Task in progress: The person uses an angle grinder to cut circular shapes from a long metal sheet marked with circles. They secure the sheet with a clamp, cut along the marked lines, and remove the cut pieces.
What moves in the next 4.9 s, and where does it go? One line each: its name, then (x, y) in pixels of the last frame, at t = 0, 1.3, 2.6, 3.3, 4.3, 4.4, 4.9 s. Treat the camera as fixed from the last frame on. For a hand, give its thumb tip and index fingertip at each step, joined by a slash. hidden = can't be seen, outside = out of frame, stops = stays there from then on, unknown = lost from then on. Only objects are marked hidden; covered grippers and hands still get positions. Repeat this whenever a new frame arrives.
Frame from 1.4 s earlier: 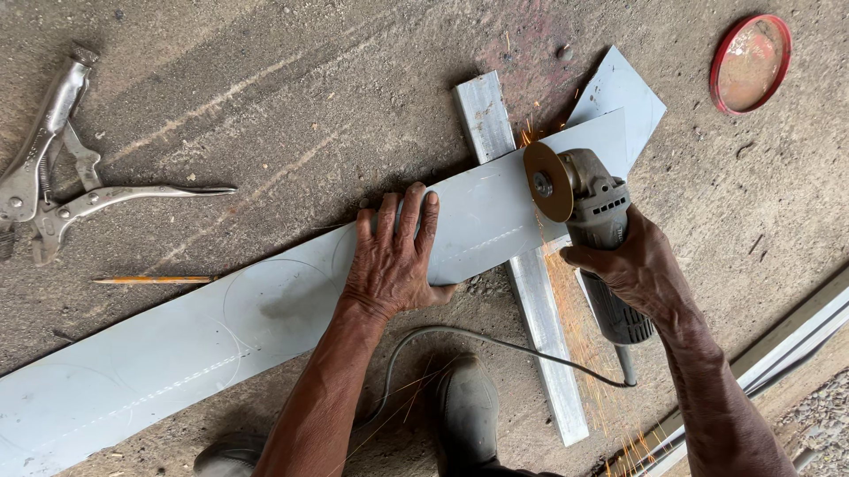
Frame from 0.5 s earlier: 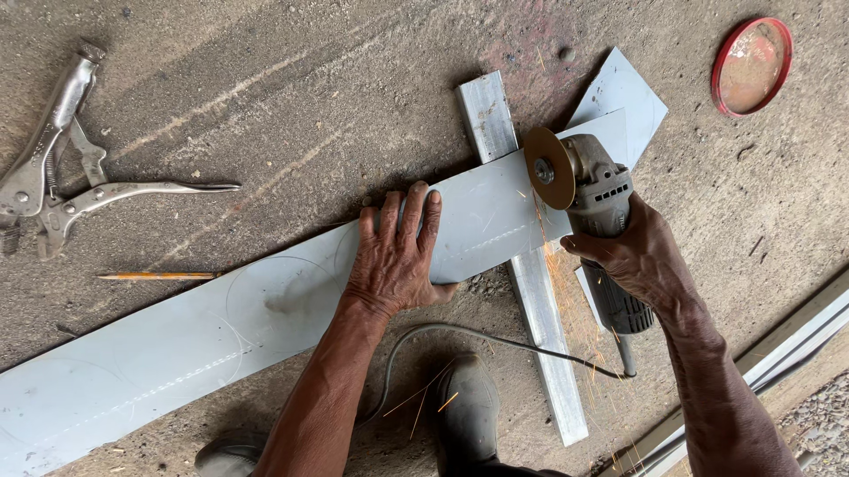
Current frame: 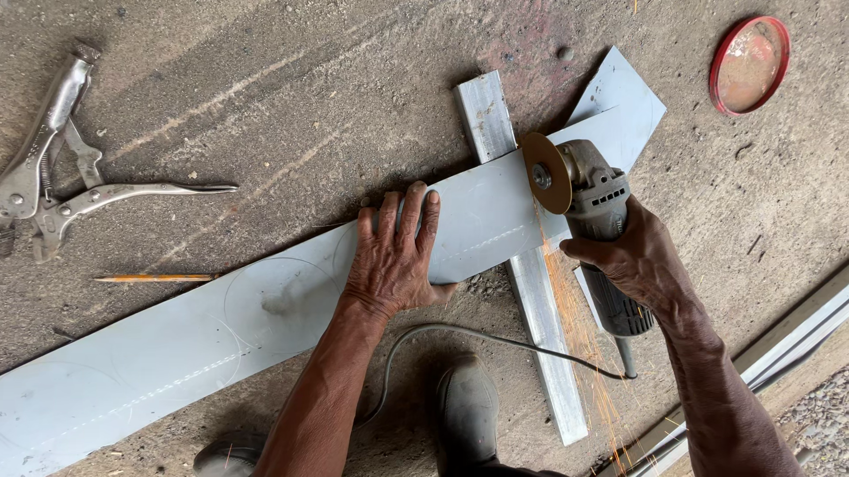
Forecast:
angle grinder: (597, 229) (718, 306) (607, 288) (600, 285) (601, 281) (603, 281) (609, 285)
long metal sheet marked with circles: (316, 293) (351, 279) (373, 256) stops
left hand: (458, 289)/(429, 192) (528, 241)/(465, 122) (465, 285)/(418, 181) (462, 272)/(428, 171) (463, 264)/(428, 170) stops
right hand: (567, 249)/(590, 215) (687, 317)/(695, 287) (581, 305)/(606, 268) (572, 301)/(600, 256) (575, 298)/(597, 265) (577, 300)/(598, 265) (584, 305)/(607, 262)

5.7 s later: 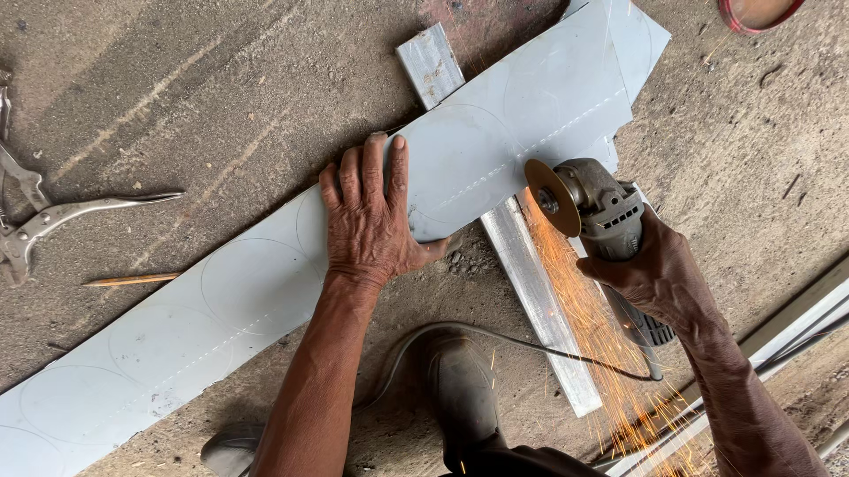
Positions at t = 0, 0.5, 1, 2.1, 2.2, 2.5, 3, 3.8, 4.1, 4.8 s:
angle grinder: (612, 244) (613, 244) (611, 227) (612, 228) (612, 227) (611, 225) (609, 225) (605, 222) (604, 218) (604, 214)
right hand: (584, 269)/(609, 216) (585, 269)/(611, 225) (581, 255)/(606, 219) (582, 259)/(606, 212) (582, 257)/(605, 210) (580, 253)/(603, 208) (582, 254)/(604, 208) (575, 251)/(600, 212) (577, 246)/(601, 205) (574, 243)/(600, 203)

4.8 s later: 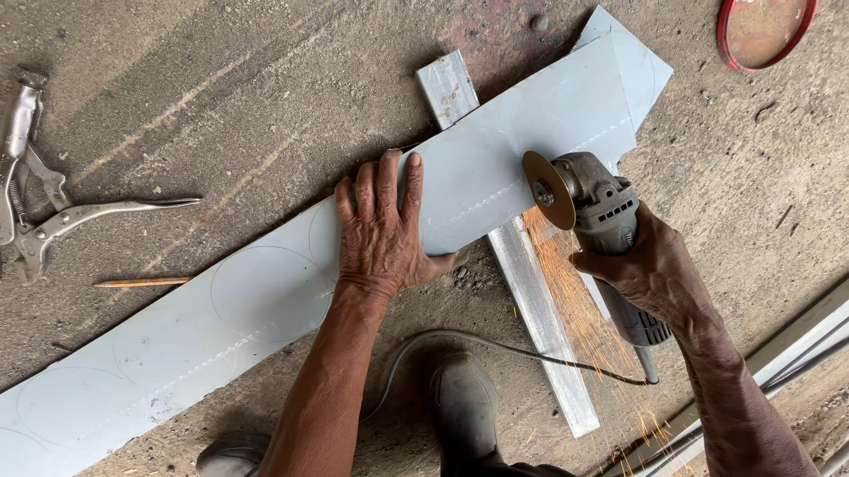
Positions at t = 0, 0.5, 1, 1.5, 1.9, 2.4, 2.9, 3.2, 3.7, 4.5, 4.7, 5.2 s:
angle grinder: (606, 238) (607, 233) (606, 240) (606, 237) (607, 232) (606, 230) (606, 225) (605, 222) (603, 216) (604, 211) (605, 217) (603, 208)
right hand: (577, 265)/(602, 228) (574, 260)/(600, 219) (574, 267)/(596, 226) (576, 265)/(597, 226) (574, 257)/(603, 221) (573, 256)/(602, 215) (572, 251)/(601, 213) (571, 247)/(600, 210) (569, 243)/(600, 204) (571, 238)/(602, 201) (572, 242)/(602, 203) (571, 236)/(596, 197)

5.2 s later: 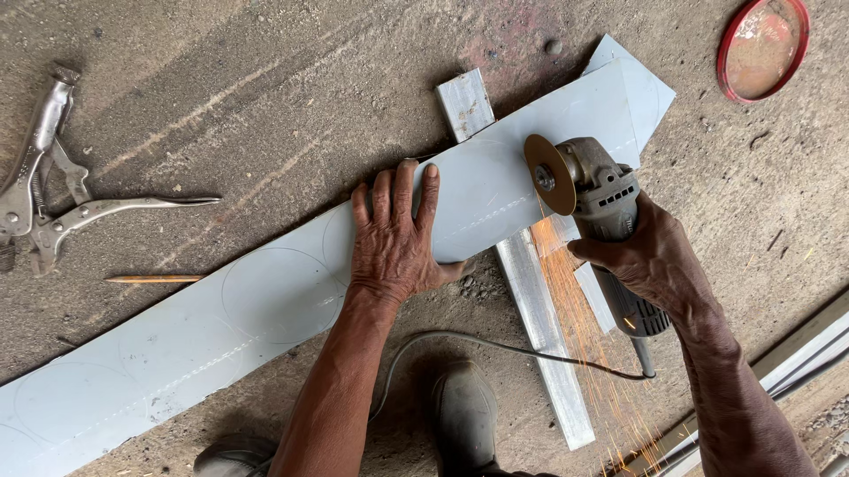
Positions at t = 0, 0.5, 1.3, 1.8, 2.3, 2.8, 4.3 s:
angle grinder: (606, 227) (606, 218) (606, 217) (603, 221) (606, 206) (604, 203) (598, 198)
right hand: (574, 252)/(599, 216) (574, 243)/(602, 208) (572, 244)/(601, 204) (574, 247)/(601, 206) (573, 236)/(601, 199) (571, 231)/(600, 195) (569, 228)/(591, 195)

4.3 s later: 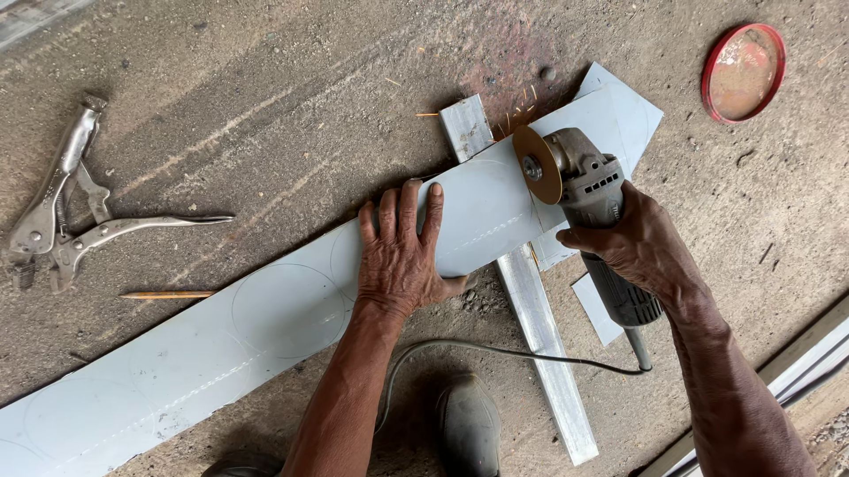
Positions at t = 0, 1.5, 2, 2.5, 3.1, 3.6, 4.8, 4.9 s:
angle grinder: (594, 216) (594, 203) (688, 249) (708, 288) (668, 297) (623, 298) (608, 291) (609, 293)
long metal sheet marked with circles: (329, 289) (298, 311) (293, 297) (348, 284) (367, 261) (387, 253) stops
left hand: (466, 278)/(433, 188) (464, 276)/(431, 188) (422, 278)/(382, 189) (486, 286)/(434, 171) (432, 289)/(414, 202) (463, 276)/(450, 191) (469, 271)/(428, 180) (468, 271)/(428, 181)
right hand: (567, 245)/(587, 212) (561, 229)/(577, 196) (657, 271)/(658, 237) (672, 308)/(679, 270) (635, 316)/(646, 288) (597, 320)/(620, 280) (584, 313)/(605, 267) (588, 313)/(608, 268)

